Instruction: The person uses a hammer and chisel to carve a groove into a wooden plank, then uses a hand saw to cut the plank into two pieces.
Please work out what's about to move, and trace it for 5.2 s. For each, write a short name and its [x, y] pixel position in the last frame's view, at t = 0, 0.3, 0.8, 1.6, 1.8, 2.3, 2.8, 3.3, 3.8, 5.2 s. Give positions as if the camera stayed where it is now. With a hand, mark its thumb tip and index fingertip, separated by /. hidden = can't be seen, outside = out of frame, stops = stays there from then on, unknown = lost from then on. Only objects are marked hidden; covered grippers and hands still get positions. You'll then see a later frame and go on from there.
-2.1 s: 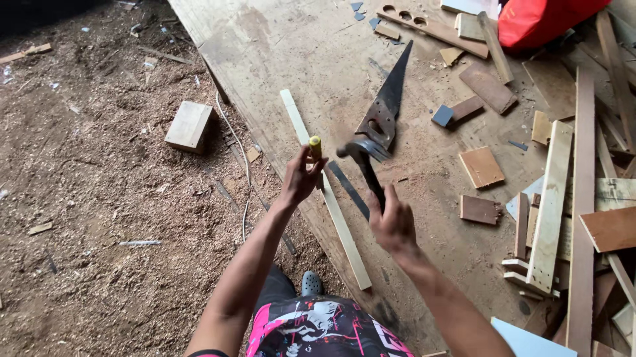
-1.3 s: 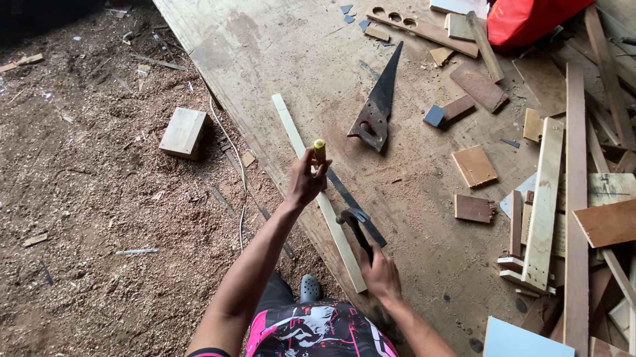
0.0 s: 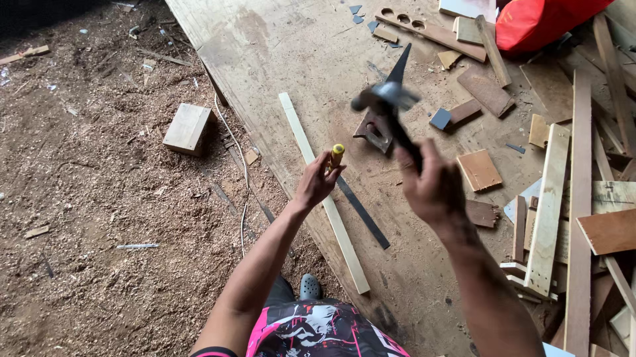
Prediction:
black claw hammer: [399, 134] [408, 123] [390, 201] [355, 207] [345, 195] [342, 187] [344, 156] [327, 76] [329, 61] [338, 166]
yellow-handled chisel: [334, 164] [334, 163] [318, 160] [291, 94] [292, 100] [293, 100] [301, 102] [302, 106] [302, 107] [294, 100]
left hand: [345, 167]/[337, 157] [345, 167]/[337, 157] [328, 159]/[320, 150] [295, 91]/[289, 84] [298, 93]/[292, 86] [300, 97]/[295, 88] [309, 103]/[305, 94] [311, 108]/[305, 98] [310, 109]/[305, 99] [301, 99]/[299, 94]
right hand: [403, 150]/[409, 156] [404, 141]/[406, 149] [387, 212]/[388, 220] [350, 208]/[356, 213] [341, 196]/[346, 202] [337, 190]/[340, 197] [339, 158]/[342, 169] [321, 78]/[332, 90] [325, 62]/[335, 77] [333, 170]/[336, 181]

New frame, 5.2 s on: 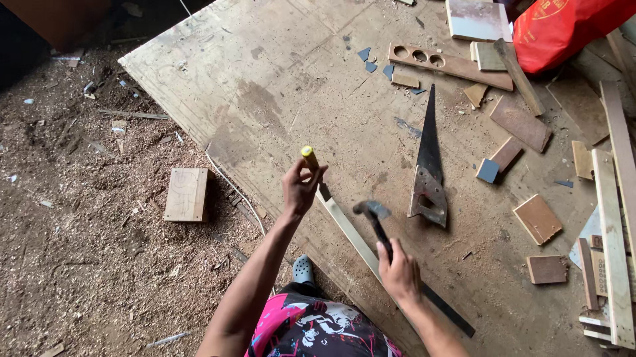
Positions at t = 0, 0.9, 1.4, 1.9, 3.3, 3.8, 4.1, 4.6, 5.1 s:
black claw hammer: [383, 238] [375, 260] [396, 206] [389, 180] [369, 251] [370, 250] [371, 237] [367, 189] [391, 183]
yellow-handled chisel: [316, 172] [319, 170] [328, 179] [330, 184] [302, 174] [299, 175] [305, 178] [315, 183] [315, 185]
left hand: [325, 171]/[319, 163] [328, 166]/[322, 154] [341, 181]/[335, 168] [344, 186]/[335, 175] [309, 172]/[302, 159] [307, 171]/[302, 166] [311, 176]/[309, 169] [326, 186]/[318, 175] [326, 186]/[318, 178]
right hand: [381, 247]/[382, 253] [373, 265]/[376, 264] [395, 216]/[394, 224] [383, 184]/[389, 178] [366, 255]/[371, 255] [367, 252]/[374, 247] [370, 240]/[372, 244] [364, 196]/[369, 189] [383, 193]/[381, 187]

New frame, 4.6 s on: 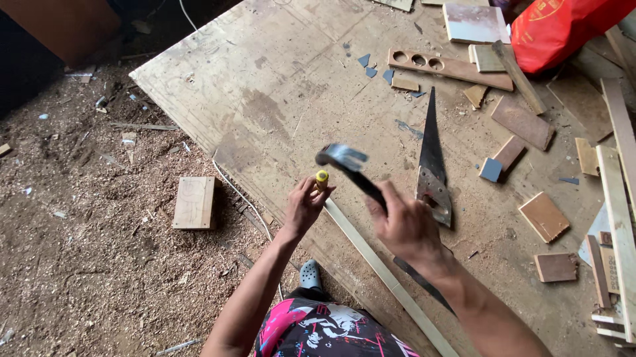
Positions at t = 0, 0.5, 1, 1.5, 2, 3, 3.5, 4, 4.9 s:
black claw hammer: [372, 190] [393, 186] [385, 200] [395, 227] [396, 222] [356, 159] [381, 171] [454, 256] [569, 313]
yellow-handled chisel: [321, 187] [320, 189] [317, 182] [310, 176] [317, 178] [322, 184] [327, 183] [314, 186] [461, 267]
left hand: [331, 190]/[324, 179] [332, 190]/[323, 182] [322, 176]/[317, 170] [315, 169]/[310, 165] [323, 176]/[315, 170] [336, 186]/[329, 175] [339, 184]/[331, 173] [290, 172]/[286, 172] [435, 257]/[430, 272]
right hand: [369, 197]/[374, 190] [388, 193]/[386, 187] [380, 207]/[384, 213] [391, 235]/[394, 243] [390, 233]/[394, 239] [373, 182]/[378, 179] [383, 189]/[390, 192] [433, 262]/[436, 265] [509, 289]/[520, 282]

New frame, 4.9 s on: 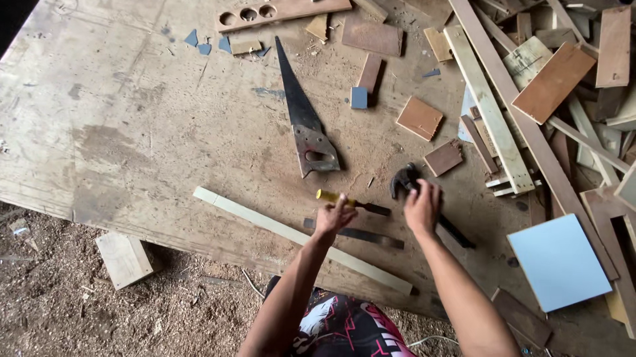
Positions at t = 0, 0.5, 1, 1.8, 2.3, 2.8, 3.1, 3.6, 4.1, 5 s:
black claw hammer: [429, 206] [464, 212] stops
yellow-handled chisel: [352, 202] [360, 195] [405, 190] [409, 200] stops
long pale wooden plank: [301, 239] [296, 243] [293, 239] [280, 234] [222, 195] [230, 228] [233, 225] [229, 232] [229, 237] [230, 238]
hand saw: [303, 114] [303, 114] [303, 114] [314, 148] [334, 164] [352, 192] [349, 201] [345, 207] [349, 207] [355, 212]
left hand: [344, 197]/[347, 212] [323, 268]/[316, 239] [310, 254]/[308, 243] [262, 214]/[231, 219] [228, 194]/[221, 175] [254, 214]/[258, 193] [256, 212]/[262, 193] [251, 220]/[258, 198] [288, 201]/[274, 181] [294, 187]/[294, 178]
right hand: [414, 192]/[420, 182] [349, 195]/[354, 187] [399, 178]/[402, 172] [328, 193]/[329, 195] [378, 201]/[371, 220] [397, 221]/[388, 238] [391, 236]/[384, 254] [388, 244]/[385, 261] [394, 242]/[393, 259] [402, 248]/[403, 264]

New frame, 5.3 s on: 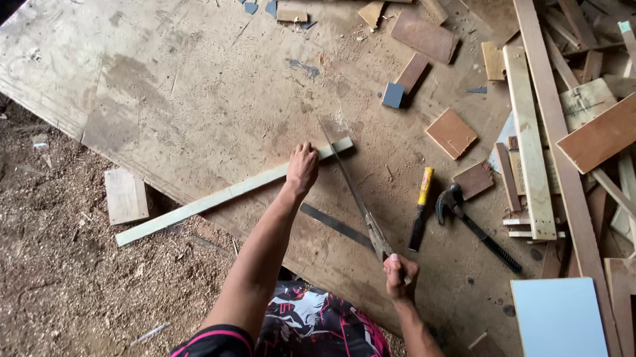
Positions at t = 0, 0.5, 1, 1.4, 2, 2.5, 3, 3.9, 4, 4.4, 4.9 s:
hand saw: [361, 203] [359, 203] [358, 202] [361, 217] [367, 220] [357, 201] [355, 207] [367, 214] [374, 216] [370, 223] [367, 216]
right hand: [395, 259]/[393, 275] [392, 257]/[387, 271] [389, 254]/[384, 270] [396, 271]/[391, 286] [401, 277]/[397, 292] [385, 257]/[379, 272] [384, 265]/[379, 281] [401, 271]/[396, 284] [409, 272]/[403, 288] [405, 276]/[399, 292] [401, 279]/[395, 293]

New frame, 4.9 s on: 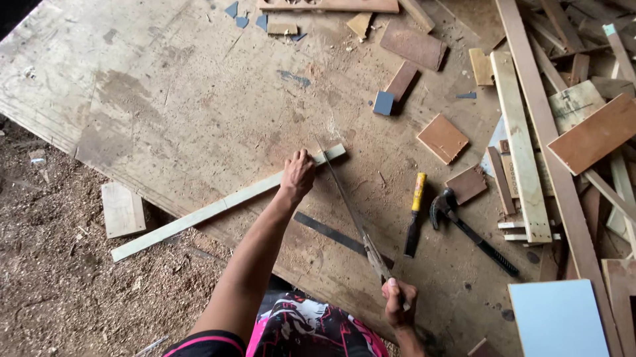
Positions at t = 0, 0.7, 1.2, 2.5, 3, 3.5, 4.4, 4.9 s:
long pale wooden plank: [231, 201] [231, 200] [226, 209] [238, 205] [240, 183] [249, 162] [244, 165] [239, 190]
hand saw: [359, 221] [352, 199] [355, 221] [356, 226] [347, 247] [327, 254] [333, 240] [344, 217]
left hand: [307, 178]/[308, 165] [304, 179]/[310, 161] [305, 182]/[306, 170] [313, 189]/[321, 174] [321, 195]/[326, 183] [324, 192]/[331, 184] [325, 190]/[327, 186] [323, 205]/[327, 197]
right hand: [396, 282]/[391, 297] [381, 254]/[379, 270] [386, 274]/[381, 286] [379, 289]/[373, 301] [360, 316]/[348, 329] [309, 315]/[299, 325] [320, 291]/[313, 299] [346, 270]/[339, 282]

